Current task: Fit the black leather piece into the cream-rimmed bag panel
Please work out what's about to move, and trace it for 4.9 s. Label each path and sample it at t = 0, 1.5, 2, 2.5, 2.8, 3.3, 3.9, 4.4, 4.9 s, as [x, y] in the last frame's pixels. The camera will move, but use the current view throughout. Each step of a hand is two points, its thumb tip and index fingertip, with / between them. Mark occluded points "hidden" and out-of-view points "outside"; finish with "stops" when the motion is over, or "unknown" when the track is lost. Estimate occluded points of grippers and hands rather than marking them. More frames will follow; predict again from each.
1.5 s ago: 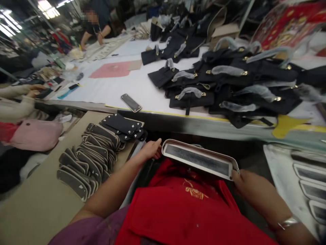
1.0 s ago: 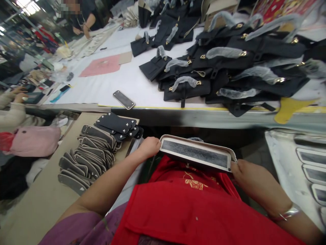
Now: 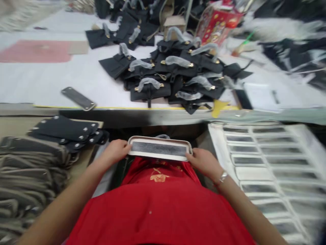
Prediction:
left hand: [136, 145]/[130, 153] [132, 142]/[130, 147] [137, 144]/[130, 149] [137, 144]/[133, 150] [137, 144]/[132, 149] [137, 144]/[132, 149] [140, 141]/[133, 146] [138, 141]/[132, 146] [146, 142]/[146, 135]
right hand: [189, 154]/[195, 161] [192, 153]/[194, 159] [191, 152]/[195, 160] [194, 150]/[196, 157] [194, 151]/[195, 157] [193, 148]/[194, 153] [186, 146]/[193, 153] [187, 147]/[193, 154] [188, 148]/[187, 138]

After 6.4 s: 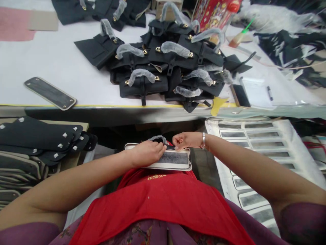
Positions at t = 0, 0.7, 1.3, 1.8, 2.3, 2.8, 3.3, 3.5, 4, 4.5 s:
black bag with cream-rimmed base panel: [161, 157] [153, 156] [153, 157] [159, 158] [156, 160] [157, 158] [157, 156] [156, 154] [156, 151] [154, 149]
left hand: [160, 153]/[166, 148] [145, 151]/[152, 151] [128, 151]/[137, 149] [132, 153]/[139, 149] [162, 173]/[163, 169] [162, 169]/[161, 170] [162, 167]/[160, 167] [161, 167]/[160, 168] [162, 158]/[159, 161] [145, 157]/[145, 153]
right hand: [175, 150]/[178, 146] [156, 148]/[162, 145] [135, 148]/[141, 143] [163, 148]/[168, 146] [180, 175]/[178, 172] [179, 169]/[181, 167] [177, 165]/[176, 177] [175, 163]/[173, 172] [169, 160]/[165, 168] [157, 157]/[155, 165]

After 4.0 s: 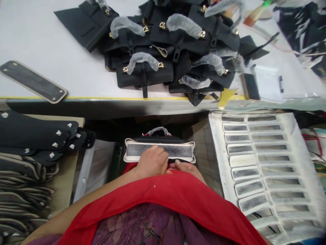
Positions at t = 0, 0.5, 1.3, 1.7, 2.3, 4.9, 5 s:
black bag with cream-rimmed base panel: [160, 150] [159, 149] [157, 150] [156, 151] [164, 152] [173, 157] [173, 160]
left hand: [167, 158]/[164, 161] [149, 158]/[149, 154] [134, 159]/[138, 159] [124, 155]/[123, 157] [131, 158]/[131, 160] [193, 168]/[191, 145] [205, 157]/[197, 146]
right hand: [174, 161]/[169, 167] [162, 158]/[159, 164] [145, 158]/[138, 168] [131, 156]/[127, 167] [147, 158]/[143, 168] unknown

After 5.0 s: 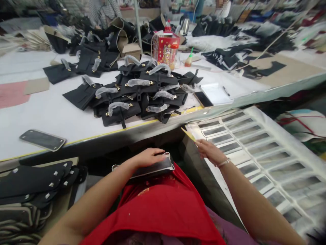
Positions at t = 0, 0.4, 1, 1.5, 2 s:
left hand: [166, 158]/[165, 153] [165, 144]/[169, 150] [166, 146]/[166, 153] [165, 152]/[163, 158] [162, 155]/[158, 162]

